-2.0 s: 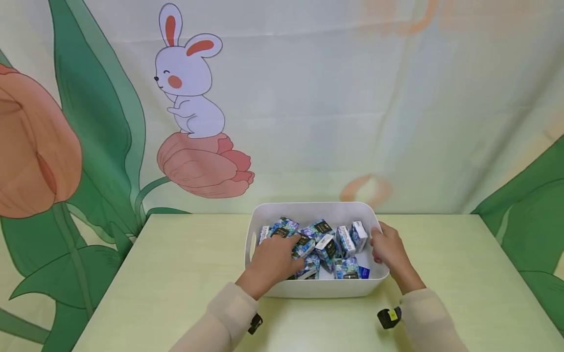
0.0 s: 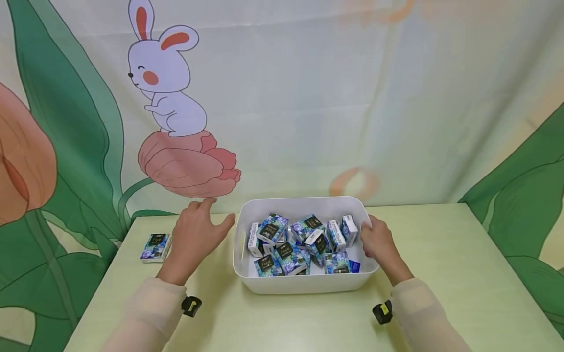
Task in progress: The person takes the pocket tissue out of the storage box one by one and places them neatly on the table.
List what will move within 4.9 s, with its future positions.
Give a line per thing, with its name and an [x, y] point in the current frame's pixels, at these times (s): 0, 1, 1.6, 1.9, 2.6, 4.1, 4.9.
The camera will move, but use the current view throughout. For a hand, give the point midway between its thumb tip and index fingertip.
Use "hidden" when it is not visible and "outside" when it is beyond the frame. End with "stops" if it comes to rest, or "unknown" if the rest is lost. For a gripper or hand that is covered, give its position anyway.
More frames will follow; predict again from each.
floral pocket tissue pack: [272, 229] [276, 228] [234, 209] [198, 218] [180, 245] [173, 249] [173, 249]
left hand: [223, 204] [270, 222] [233, 207] [201, 214] [184, 241] [264, 220] [288, 245]

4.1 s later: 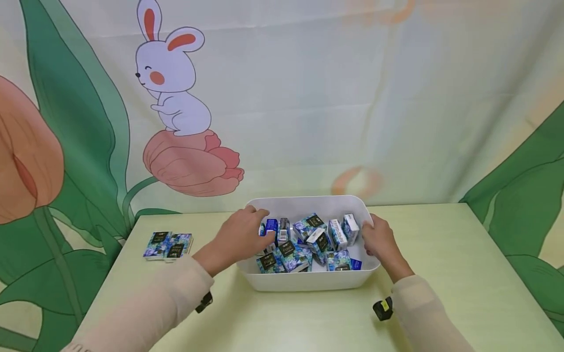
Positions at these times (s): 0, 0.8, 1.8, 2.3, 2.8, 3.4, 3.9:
floral pocket tissue pack: [293, 255] [301, 255] [221, 213] [203, 239] [202, 241] stops
left hand: [266, 219] [290, 244] [221, 210] [205, 239] [221, 219] [269, 246] [275, 255]

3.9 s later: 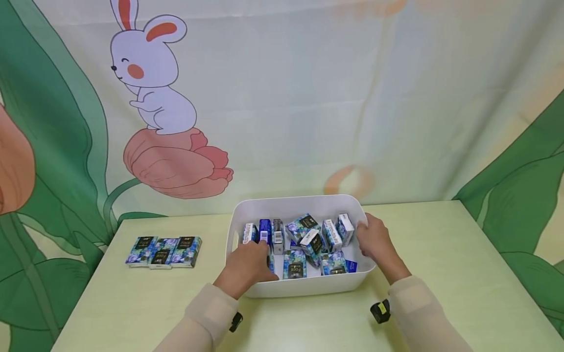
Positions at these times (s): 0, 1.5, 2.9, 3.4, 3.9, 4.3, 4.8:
floral pocket tissue pack: [270, 264] [214, 245] [207, 255] stops
floral pocket tissue pack: [249, 234] [249, 234] [255, 232] [242, 226] [225, 217] [136, 264] [139, 274]
left hand: [268, 259] [217, 237] [251, 237] [259, 245] [223, 212] [148, 253] [148, 262]

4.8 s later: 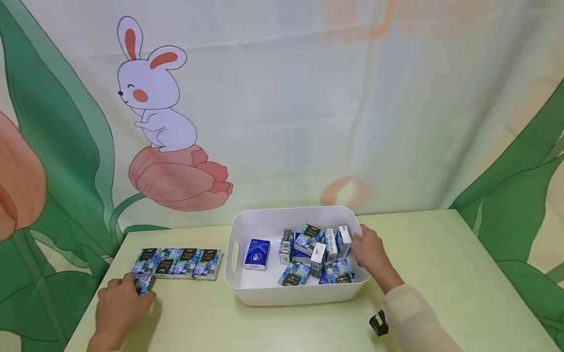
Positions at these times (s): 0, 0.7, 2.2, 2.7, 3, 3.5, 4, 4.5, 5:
floral pocket tissue pack: [143, 284] [131, 293] stops
dark blue pocket tissue pack: [256, 254] [256, 254] [268, 245] [207, 228] [168, 255] [162, 289] [150, 293] stops
left hand: [152, 272] [218, 221] [265, 238] [212, 221] [179, 246] [169, 279] [207, 244] [266, 238] [288, 267]

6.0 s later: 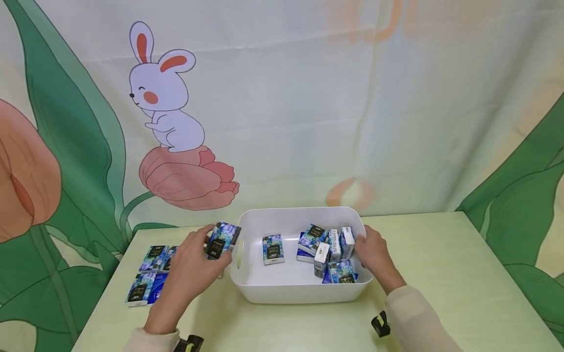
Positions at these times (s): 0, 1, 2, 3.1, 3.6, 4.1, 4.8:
floral pocket tissue pack: [222, 240] [190, 278] [183, 289] stops
floral pocket tissue pack: [273, 248] [273, 248] [274, 248] [282, 249] [226, 242] [210, 282] [208, 285]
left hand: [223, 232] [200, 257] [266, 228] [276, 243] [230, 234] [213, 271] [236, 239]

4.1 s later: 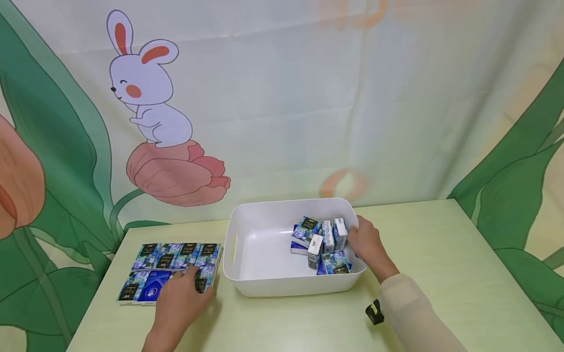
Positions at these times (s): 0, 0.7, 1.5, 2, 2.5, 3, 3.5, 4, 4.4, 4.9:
floral pocket tissue pack: [316, 251] [316, 251] [317, 252] [308, 256] [263, 239] [176, 267] [125, 315] [121, 318] [117, 320] [117, 320]
left hand: [207, 267] [229, 235] [312, 241] [300, 246] [255, 238] [183, 261] [133, 307] unknown

